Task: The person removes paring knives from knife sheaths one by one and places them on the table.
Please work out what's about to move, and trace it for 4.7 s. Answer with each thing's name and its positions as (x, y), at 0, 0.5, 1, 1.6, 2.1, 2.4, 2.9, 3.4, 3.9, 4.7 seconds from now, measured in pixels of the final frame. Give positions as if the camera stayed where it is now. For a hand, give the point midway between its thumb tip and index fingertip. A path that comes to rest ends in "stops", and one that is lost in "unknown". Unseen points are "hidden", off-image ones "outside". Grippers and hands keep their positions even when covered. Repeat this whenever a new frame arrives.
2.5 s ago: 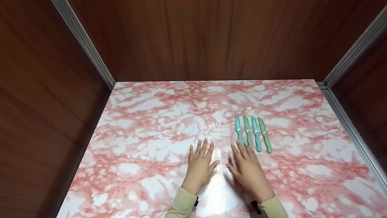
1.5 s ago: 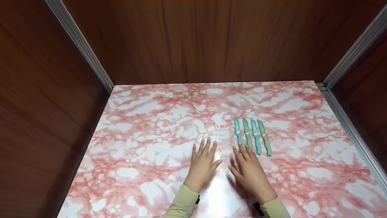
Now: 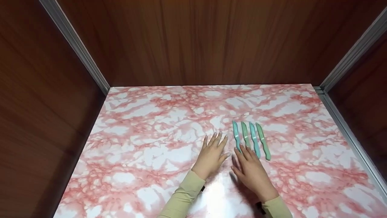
left hand: (231, 143) (232, 142) (233, 140) (236, 138) (236, 136) (237, 135) stops

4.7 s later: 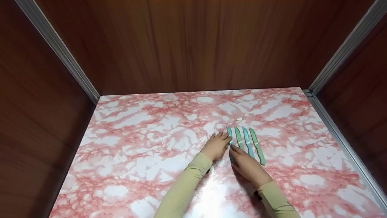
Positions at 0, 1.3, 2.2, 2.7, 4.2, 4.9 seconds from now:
teal-handled paring knife: (231, 144) (231, 144) (230, 145) (231, 145) (229, 146) (229, 152)
teal knife sheath: (230, 133) (230, 133) (228, 132) (228, 132) (219, 136) (216, 144)
left hand: (233, 139) (232, 139) (234, 138) (236, 138) (233, 142) (227, 147)
right hand: (233, 154) (232, 153) (232, 150) (233, 152) (238, 154) (241, 161)

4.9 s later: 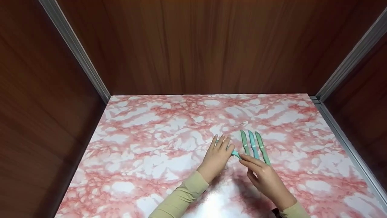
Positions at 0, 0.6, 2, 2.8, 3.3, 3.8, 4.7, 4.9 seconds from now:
teal-handled paring knife: (235, 154) (235, 158) (234, 161) (231, 162) stops
teal knife sheath: (223, 145) hidden hidden (225, 163) stops
left hand: (233, 148) (230, 154) (233, 160) (229, 162) (226, 161) stops
right hand: (246, 162) (246, 163) (241, 160) (237, 160) (236, 160) (235, 160) (237, 160) (238, 158)

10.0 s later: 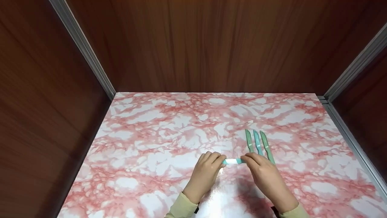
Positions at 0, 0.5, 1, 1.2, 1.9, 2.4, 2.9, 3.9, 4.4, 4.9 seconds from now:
teal-handled paring knife: (239, 161) (240, 161) (241, 161) (241, 161) (243, 160) (247, 159) (248, 160) (245, 163) stops
right hand: (247, 160) (248, 160) (249, 159) (249, 159) (251, 159) (256, 159) (256, 158) (250, 163) (247, 166) (245, 161)

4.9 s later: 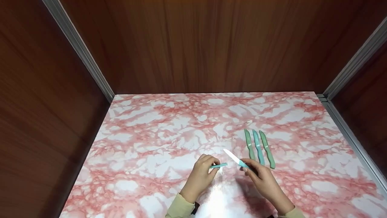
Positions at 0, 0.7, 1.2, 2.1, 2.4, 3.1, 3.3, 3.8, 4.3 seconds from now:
teal-handled paring knife: (242, 163) (240, 164) (241, 164) (239, 163) (238, 162) (236, 159) (236, 157) (234, 154) (232, 153)
teal knife sheath: (218, 166) (217, 165) (219, 162) (221, 162) (221, 161) (220, 157) (220, 156) (222, 153) (222, 152)
left hand: (223, 164) (226, 164) (224, 158) (225, 156) (224, 155) (223, 150) (223, 149) (224, 146) (224, 145)
right hand: (244, 162) (243, 163) (243, 163) (242, 161) (241, 160) (239, 156) (238, 155) (235, 151) (235, 149)

